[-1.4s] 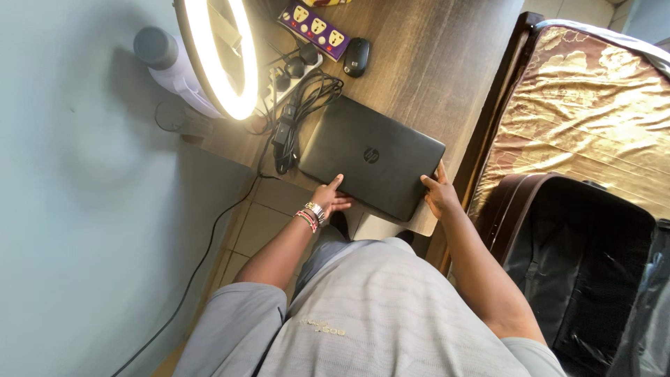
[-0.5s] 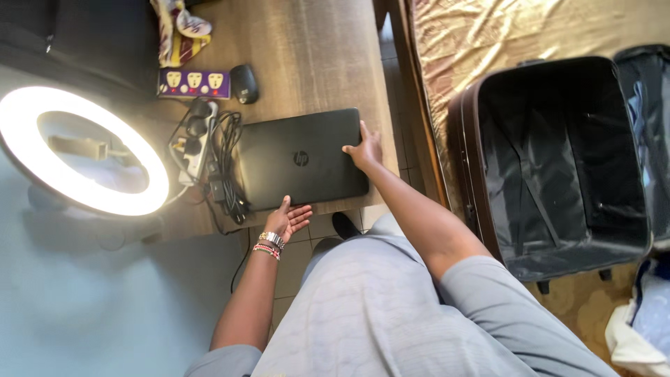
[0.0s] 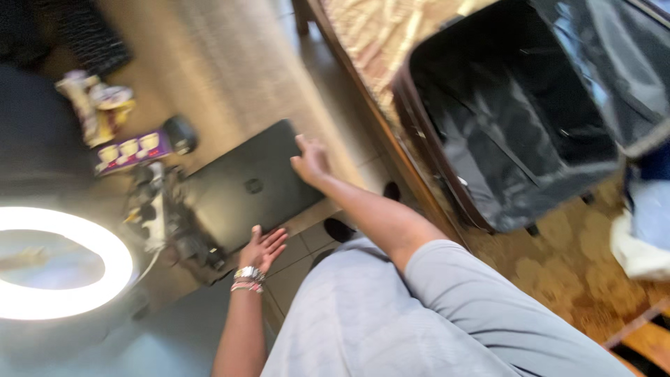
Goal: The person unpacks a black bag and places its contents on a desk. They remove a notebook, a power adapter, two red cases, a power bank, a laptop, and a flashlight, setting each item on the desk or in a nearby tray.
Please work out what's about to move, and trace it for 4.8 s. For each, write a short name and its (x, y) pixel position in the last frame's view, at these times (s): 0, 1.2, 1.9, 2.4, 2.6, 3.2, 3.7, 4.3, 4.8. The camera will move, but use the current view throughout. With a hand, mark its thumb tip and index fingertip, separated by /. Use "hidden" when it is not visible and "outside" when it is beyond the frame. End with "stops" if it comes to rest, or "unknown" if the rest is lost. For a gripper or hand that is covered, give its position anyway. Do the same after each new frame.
black HP laptop: (253, 186) (240, 185) stops
gold and black hair clipper: hidden (461, 203) (416, 145) (363, 178) (363, 182) (384, 187) (388, 186) (346, 205) (245, 242)
black flashlight: hidden (467, 119) (467, 119) (435, 124) (440, 125) (439, 133) (447, 134) (409, 192) (324, 241)
left hand: (254, 225)/(277, 229) (470, 156)/(467, 159) (449, 110)/(453, 117) (387, 144)/(384, 155) (387, 152)/(382, 165) (418, 160)/(408, 167) (422, 166)/(410, 166) (353, 198)/(353, 191) (248, 249)/(229, 247)
right hand: (295, 159)/(300, 136) (472, 206)/(482, 196) (463, 136)/(452, 133) (436, 139)/(445, 128) (438, 142)/(444, 138) (431, 148)/(440, 145) (452, 142)/(448, 143) (414, 223)/(399, 210) (326, 256)/(326, 254)

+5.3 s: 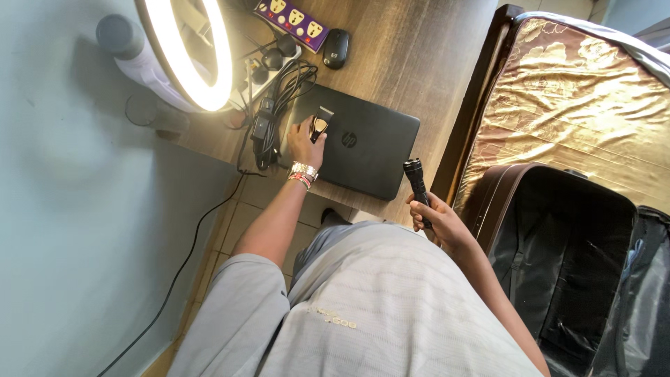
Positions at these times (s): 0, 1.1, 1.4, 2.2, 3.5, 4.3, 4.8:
gold and black hair clipper: (317, 130) (344, 137) stops
black flashlight: (419, 191) (457, 159) (456, 161) (470, 11) outside outside outside
left hand: (324, 137)/(311, 117) (422, 157)/(412, 145) (409, 174)/(401, 160) (457, 53)/(438, 46) (454, 52)/(426, 24) (457, 47)/(429, 21) (457, 43)/(427, 19)
right hand: (411, 203)/(409, 202) (452, 170)/(442, 179) (465, 162)/(445, 157) (465, 36)/(452, 31) outside outside outside

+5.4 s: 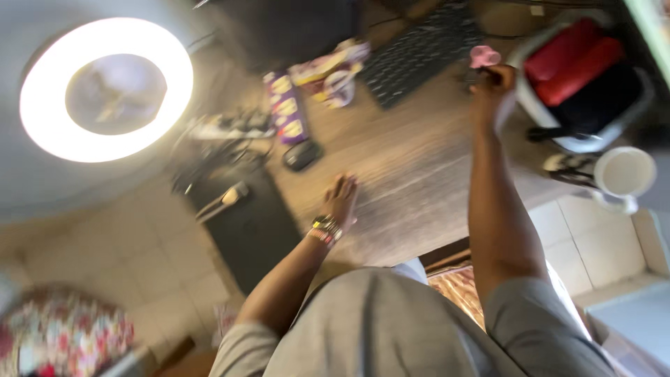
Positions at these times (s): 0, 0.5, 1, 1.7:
gold and black hair clipper: (223, 202) (205, 206) (230, 204) (242, 263)
small black clipper comb guard: (485, 75) (310, 251) (261, 260) (235, 268)
left hand: (352, 221)/(356, 181) (235, 222)/(216, 201) (215, 230)/(207, 212) (207, 305)/(204, 277)
right hand: (486, 70)/(489, 69) (313, 246)/(314, 241) (271, 261)/(261, 242) (241, 283)/(239, 251)

